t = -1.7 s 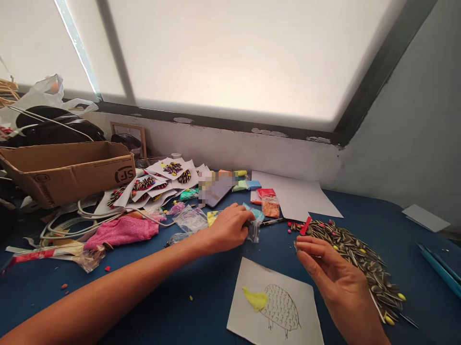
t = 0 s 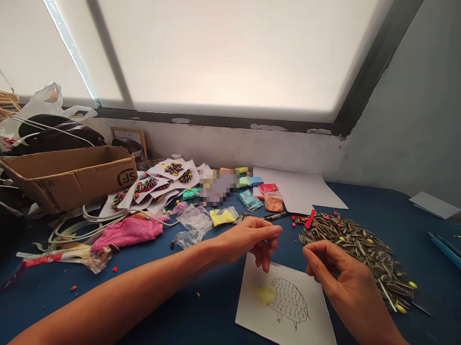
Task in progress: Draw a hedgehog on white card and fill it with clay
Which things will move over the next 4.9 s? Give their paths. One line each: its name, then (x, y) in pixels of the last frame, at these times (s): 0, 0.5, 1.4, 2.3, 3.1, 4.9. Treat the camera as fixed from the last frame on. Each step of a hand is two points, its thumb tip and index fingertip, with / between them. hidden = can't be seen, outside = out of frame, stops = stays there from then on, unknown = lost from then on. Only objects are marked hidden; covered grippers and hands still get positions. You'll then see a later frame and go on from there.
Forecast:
white card with hedgehog drawing: (285, 301) (285, 301) (285, 302) (287, 291) (276, 284) (276, 284)
round dark clay dot: hidden hidden (291, 255) (298, 256) (276, 276) (274, 277)
left hand: (288, 229)/(272, 249) (296, 243)/(282, 248) (269, 262)/(272, 254) (267, 251)/(267, 254) (270, 251)/(269, 251) (271, 251)/(269, 251)
right hand: (303, 251)/(304, 261) (301, 252)/(301, 263) (293, 261)/(288, 256) (303, 257)/(301, 262) (279, 276)/(276, 282) (298, 288)/(274, 263)

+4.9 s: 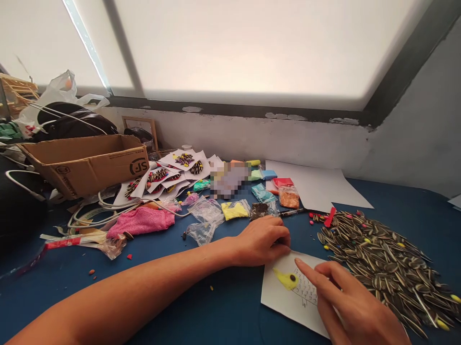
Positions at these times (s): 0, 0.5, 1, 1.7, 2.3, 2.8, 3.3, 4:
small plastic bag of dark brown clay: (262, 209) (262, 209) (262, 209) (272, 213) (281, 202) (312, 226) (302, 232) (304, 240)
left hand: (287, 250)/(285, 250) (287, 250)/(285, 250) (287, 250)/(285, 250) (268, 214)/(279, 214) (271, 203)/(280, 205) (300, 240)/(325, 225) (316, 224)/(304, 220) (317, 233)/(305, 230)

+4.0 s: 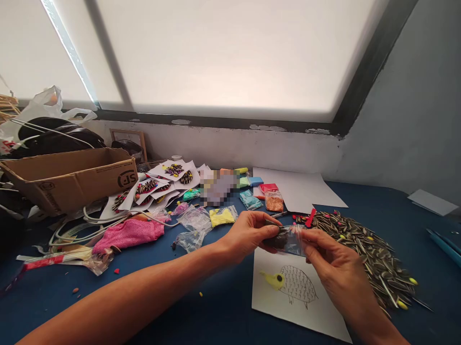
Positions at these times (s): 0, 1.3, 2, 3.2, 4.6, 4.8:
small plastic bag of dark brown clay: (284, 239) (283, 241) (288, 245) (254, 221) stops
left hand: (292, 230)/(284, 230) (291, 241)/(283, 237) (305, 252)/(317, 244) (292, 228)/(281, 248) (303, 251)/(295, 265) (302, 259)/(295, 268)
right hand: (298, 238)/(290, 236) (302, 244)/(298, 244) (300, 239)/(297, 235) (311, 233)/(305, 258) (295, 257)/(293, 263) (299, 259)/(301, 271)

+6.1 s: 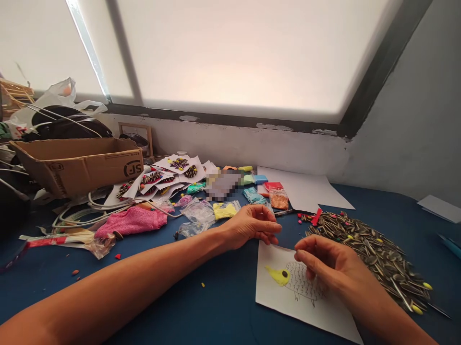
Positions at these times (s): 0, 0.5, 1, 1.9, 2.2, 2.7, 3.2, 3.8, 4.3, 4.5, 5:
white card with hedgehog drawing: (300, 285) (300, 285) (300, 285) (300, 285) (300, 285) (300, 285) (300, 285) (300, 285) (290, 288) (304, 289) (304, 289)
smaller dark clay ball: (296, 253) (297, 249) (298, 247) hidden hidden hidden hidden (298, 247) (276, 268) (268, 266) (263, 266)
left hand: (288, 229)/(272, 222) (287, 226)/(283, 225) (290, 233)/(288, 232) (295, 225)/(275, 231) (292, 217)/(276, 236) (304, 231)/(288, 244) (304, 235)/(292, 244) (306, 242)/(289, 262) (267, 248)/(274, 242) stops
right hand: (294, 248)/(294, 257) (294, 245)/(292, 248) (297, 244)/(294, 247) (296, 239)/(296, 250) (298, 239)/(306, 257) (307, 234)/(296, 241) (302, 242)/(302, 251) (297, 251)/(296, 250) (279, 266)/(276, 275) (273, 266)/(269, 275) (271, 268)/(266, 274)

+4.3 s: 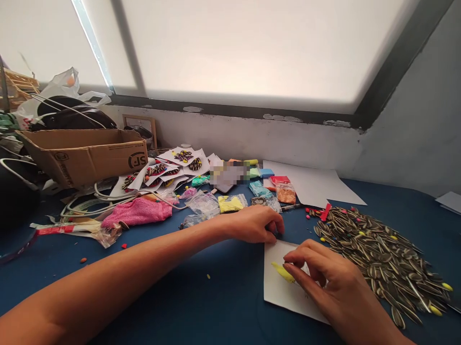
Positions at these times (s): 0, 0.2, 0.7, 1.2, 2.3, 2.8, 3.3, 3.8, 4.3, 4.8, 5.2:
small plastic bag of dark brown clay: (264, 203) (264, 203) (264, 203) (264, 203) (273, 206) (297, 204) (317, 230) (320, 231) (310, 227) (322, 238) (324, 236)
white card with hedgehog drawing: (299, 284) (317, 288) stops
smaller dark clay ball: (284, 263) (275, 261) (270, 261) (274, 260) (276, 265) stops
left hand: (275, 242)/(282, 236) (275, 242)/(282, 236) (273, 241)/(282, 236) (274, 241)/(282, 236) (266, 217)/(274, 206) (287, 201)/(295, 205) (307, 240)/(316, 234) (313, 245)/(306, 249) (297, 231)/(291, 237) (304, 239)/(300, 249) (309, 243)/(302, 250)
right hand: (287, 262)/(285, 270) (281, 261)/(277, 269) (279, 263)/(274, 269) (298, 264)/(277, 264) (306, 234)/(304, 238) (320, 229)/(310, 240) (325, 233)/(320, 249) (319, 239)/(315, 250) (320, 238)/(318, 236) (332, 249)/(316, 240) (331, 250)/(318, 250)

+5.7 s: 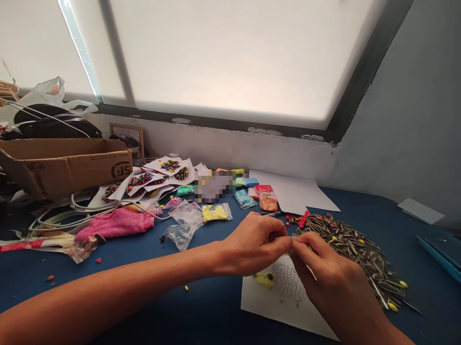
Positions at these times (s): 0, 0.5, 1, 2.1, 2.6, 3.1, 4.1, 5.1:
small plastic bag of dark brown clay: (287, 237) (284, 235) (279, 252) (236, 212) stops
small bag of orange clay: (268, 202) (268, 202) (268, 202) (268, 202) (268, 202) (268, 202) (268, 202) (275, 193)
left hand: (287, 238)/(284, 251) (290, 242)/(295, 251) (298, 261)/(293, 256) (262, 230)/(273, 236) (264, 243)/(271, 246) (267, 251)/(266, 251) (253, 216)/(263, 214) (272, 195)/(270, 194)
right hand: (295, 249)/(288, 253) (300, 241)/(295, 244) (294, 241)/(293, 242) (306, 239)/(305, 250) (320, 233)/(314, 235) (315, 244)/(316, 251) (308, 247)/(305, 247) (313, 244)/(308, 247)

